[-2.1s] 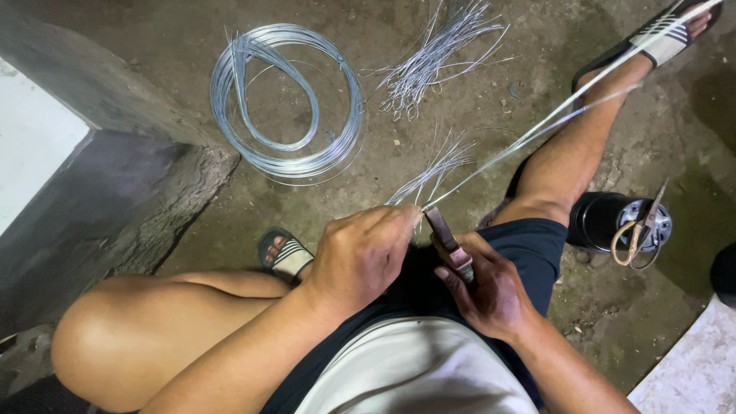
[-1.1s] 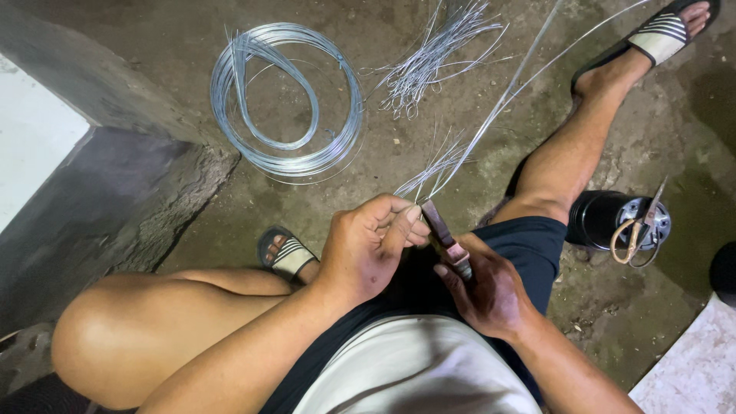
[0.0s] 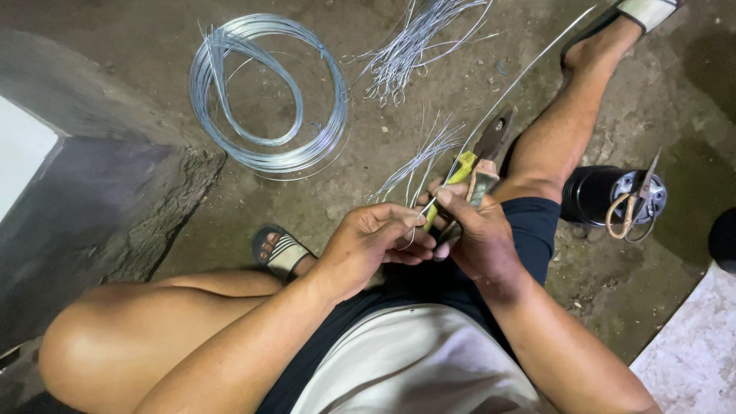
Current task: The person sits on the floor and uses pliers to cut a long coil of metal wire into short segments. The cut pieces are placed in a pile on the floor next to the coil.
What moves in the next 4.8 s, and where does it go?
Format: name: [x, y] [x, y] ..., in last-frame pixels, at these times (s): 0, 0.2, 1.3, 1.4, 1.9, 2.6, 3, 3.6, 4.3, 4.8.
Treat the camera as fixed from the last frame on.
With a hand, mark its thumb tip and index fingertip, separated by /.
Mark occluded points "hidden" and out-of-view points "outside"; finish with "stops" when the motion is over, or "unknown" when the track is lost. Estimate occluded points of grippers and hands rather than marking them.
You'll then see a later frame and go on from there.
yellow-handled pliers: [473, 173] [472, 176] [471, 201] [467, 217] [448, 246] [444, 245] [463, 205] [475, 179] [525, 204] [543, 217]
twisted two-strand wire piece: [488, 117] [485, 123] [479, 109] [489, 111] [499, 142] [495, 132] [502, 118] [520, 147] [428, 127] [443, 125]
left hand: [409, 220]/[423, 226] [413, 222]/[420, 234] [395, 210]/[401, 200] [393, 211]/[402, 198] [398, 222]/[402, 206] [402, 217]/[409, 214] [409, 213]/[423, 209] [425, 229]/[432, 240] [394, 211]/[397, 212] [406, 203]/[406, 205]
right hand: [445, 191]/[427, 195] [442, 200]/[429, 199] [460, 230]/[444, 225] [451, 244]/[441, 241] [436, 273]/[436, 258] [437, 268]/[437, 253] [454, 228]/[432, 224] [455, 203]/[436, 201] [517, 204]/[502, 211] [536, 223]/[517, 226]

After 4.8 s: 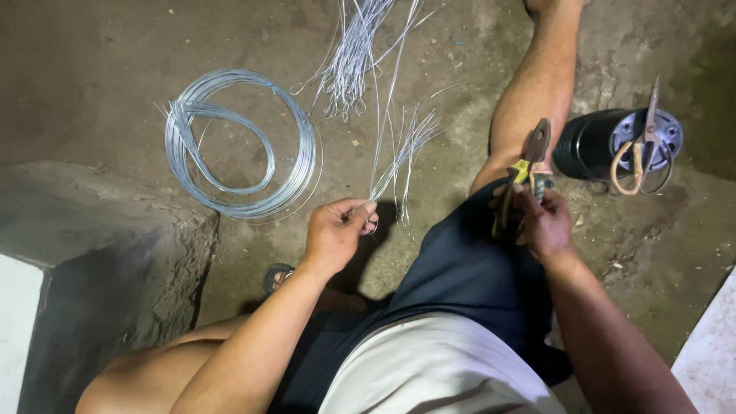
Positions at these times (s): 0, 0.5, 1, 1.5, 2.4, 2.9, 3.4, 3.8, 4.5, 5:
yellow-handled pliers: [527, 176] [498, 188] [438, 155] [429, 154] [408, 274] [408, 277] [410, 250] [394, 254] [395, 253] [387, 250]
twisted two-strand wire piece: [385, 118] [374, 133] [412, 126] [382, 105] [413, 111] [410, 121] [366, 135] [370, 116] [369, 109] [365, 111]
left hand: [372, 207]/[376, 207] [375, 212]/[390, 211] [386, 227]/[406, 228] [349, 223]/[355, 205] [332, 232]/[343, 208] [331, 241]/[342, 213] [320, 225]/[313, 210] [318, 243]/[307, 218] [326, 237]/[321, 228] [327, 223]/[321, 221]
right hand: [520, 185]/[503, 193] [481, 201]/[477, 199] [404, 189]/[399, 191] [407, 194]/[395, 192] [424, 289]/[402, 304] [423, 295]/[425, 333] [411, 280]/[414, 282] [390, 287]/[395, 274] [395, 282]/[388, 254] [385, 279]/[384, 265]

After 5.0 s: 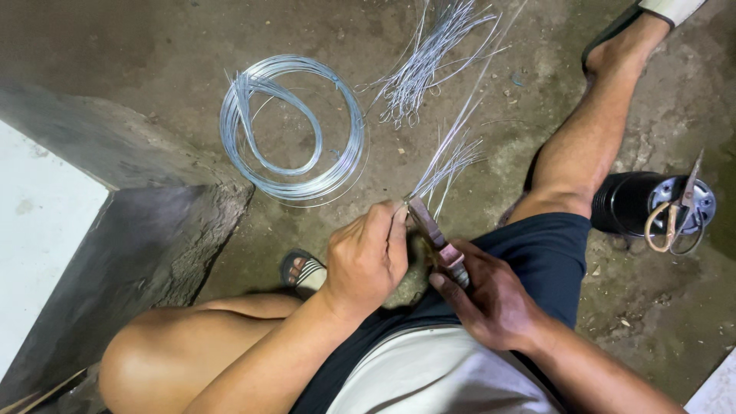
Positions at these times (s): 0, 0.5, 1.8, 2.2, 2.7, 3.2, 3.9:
yellow-handled pliers: [445, 253] [437, 242] [481, 189] [491, 186] [480, 267] stops
twisted two-strand wire piece: [462, 117] [438, 134] [500, 126] [492, 132] [511, 130] [513, 133] [520, 133]
left hand: [403, 213]/[398, 210] [400, 203]/[398, 204] [436, 230]/[443, 235] [433, 231]/[445, 222] [425, 233]/[429, 226] [421, 236]/[426, 227] [425, 231]/[434, 233]
right hand: [438, 280]/[437, 267] [434, 268]/[429, 254] [449, 216]/[448, 211] [463, 215]/[450, 210] [472, 292]/[471, 278] [463, 289]/[467, 264] [464, 294]/[465, 266]

